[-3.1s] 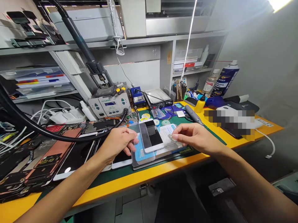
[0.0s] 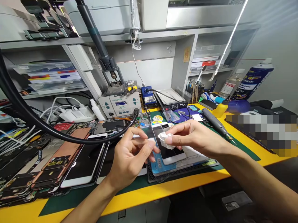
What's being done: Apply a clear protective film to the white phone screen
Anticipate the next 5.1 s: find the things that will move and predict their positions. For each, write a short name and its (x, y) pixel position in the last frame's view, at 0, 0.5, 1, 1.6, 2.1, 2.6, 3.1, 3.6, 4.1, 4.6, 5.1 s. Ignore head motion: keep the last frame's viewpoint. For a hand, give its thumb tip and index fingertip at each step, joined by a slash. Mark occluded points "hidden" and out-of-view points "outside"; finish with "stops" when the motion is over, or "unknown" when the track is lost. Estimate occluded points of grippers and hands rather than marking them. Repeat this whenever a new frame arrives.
clear protective film: (151, 138) (149, 141) (148, 145) (149, 145) (149, 146) (148, 148) (133, 145) (132, 122) stops
small white cleaning wipe: (165, 139) (163, 142) (149, 140) (164, 145) (155, 144) (168, 152) (200, 133) (194, 134) (164, 124) (160, 129) (160, 128)
left hand: (154, 141)/(144, 141) (147, 140)/(148, 147) (151, 145)/(151, 153) (144, 139)/(148, 146) (146, 140)/(150, 147) (140, 137)/(143, 141) (121, 127)/(122, 129) (110, 120)/(110, 120) (113, 120)/(113, 122) (111, 119)/(112, 122) (109, 119)/(110, 122)
right hand: (166, 142)/(165, 146) (161, 141)/(163, 145) (151, 140)/(156, 147) (162, 147)/(169, 152) (149, 142)/(157, 147) (164, 149)/(177, 155) (198, 134)/(203, 137) (192, 135)/(187, 131) (165, 122)/(164, 126) (161, 128)/(163, 130) (162, 128)/(164, 130)

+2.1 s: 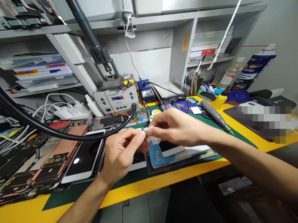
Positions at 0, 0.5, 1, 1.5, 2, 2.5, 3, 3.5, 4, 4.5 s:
clear protective film: (147, 140) (146, 141) (131, 140) (129, 117) (131, 117) (131, 117) (131, 117) (132, 118) (132, 120) (152, 130)
small white cleaning wipe: (153, 137) (166, 145) (199, 124) (193, 125) (162, 117) (158, 122) (159, 122) (167, 129) (197, 131) (204, 129)
left hand: (144, 134)/(148, 140) (138, 131)/(141, 135) (117, 122)/(118, 124) (106, 115)/(106, 115) (108, 115)/(109, 117) (106, 114)/(108, 117) (104, 114)/(106, 117) (109, 117)/(110, 118) (112, 117)/(114, 118) (126, 122)/(126, 123)
right hand: (146, 135)/(155, 140) (163, 142)/(176, 147) (197, 125)/(202, 129) (191, 126)/(186, 124) (163, 116)/(162, 119) (159, 121)/(162, 124) (161, 121)/(163, 124) (167, 127)/(169, 129) (198, 129)/(201, 131) (209, 125)/(199, 119)

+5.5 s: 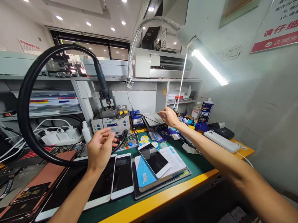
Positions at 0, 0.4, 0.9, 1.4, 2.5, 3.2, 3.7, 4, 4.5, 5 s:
clear protective film: (154, 118) (151, 119) hidden hidden hidden hidden hidden (169, 117) (170, 118) (155, 151)
left hand: (115, 132)/(111, 129) (123, 136)/(121, 134) (123, 138)/(124, 137) (123, 139)/(126, 136) (128, 142)/(129, 142) (129, 142)/(130, 143) (128, 143)/(130, 144) (129, 143)/(130, 144) (129, 142)/(129, 142) (144, 150)/(142, 151)
right hand: (161, 115)/(158, 114) (155, 124)/(155, 121) (155, 124)/(155, 121) (147, 163)/(153, 146) (166, 173)/(149, 154) (166, 120)/(168, 117) (168, 119)/(171, 117) (168, 116)/(170, 115) (175, 118)/(178, 119) (169, 144)/(170, 143)

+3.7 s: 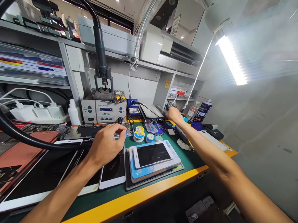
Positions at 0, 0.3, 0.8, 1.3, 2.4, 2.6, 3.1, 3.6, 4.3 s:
clear protective film: hidden (167, 112) (172, 112) (153, 144) (153, 152) stops
left hand: (125, 131)/(126, 133) (126, 132)/(127, 133) (126, 130)/(126, 130) (143, 141)/(139, 142) (147, 147)/(138, 148) (147, 147)/(138, 148) (146, 150)/(138, 149) stops
right hand: (166, 114)/(169, 112) (167, 111)/(169, 110) (178, 112)/(179, 114) (169, 138)/(170, 138) (164, 143)/(166, 141) stops

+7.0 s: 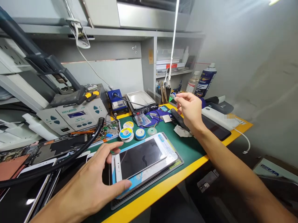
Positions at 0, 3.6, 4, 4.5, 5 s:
left hand: (126, 177)/(118, 146) (124, 165)/(120, 141) stops

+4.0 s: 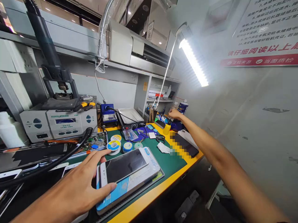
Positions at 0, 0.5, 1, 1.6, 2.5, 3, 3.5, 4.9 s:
small white cleaning wipe: (163, 148) (163, 148) (163, 148) (163, 148) (163, 148) (163, 148) (163, 146) (148, 150)
right hand: (166, 111)/(167, 111) (171, 118)/(172, 118) (158, 120)/(159, 120) (162, 125)/(163, 125) (166, 122)/(167, 122) (164, 136)/(166, 136) (163, 148)/(166, 149) (147, 149)/(156, 149)

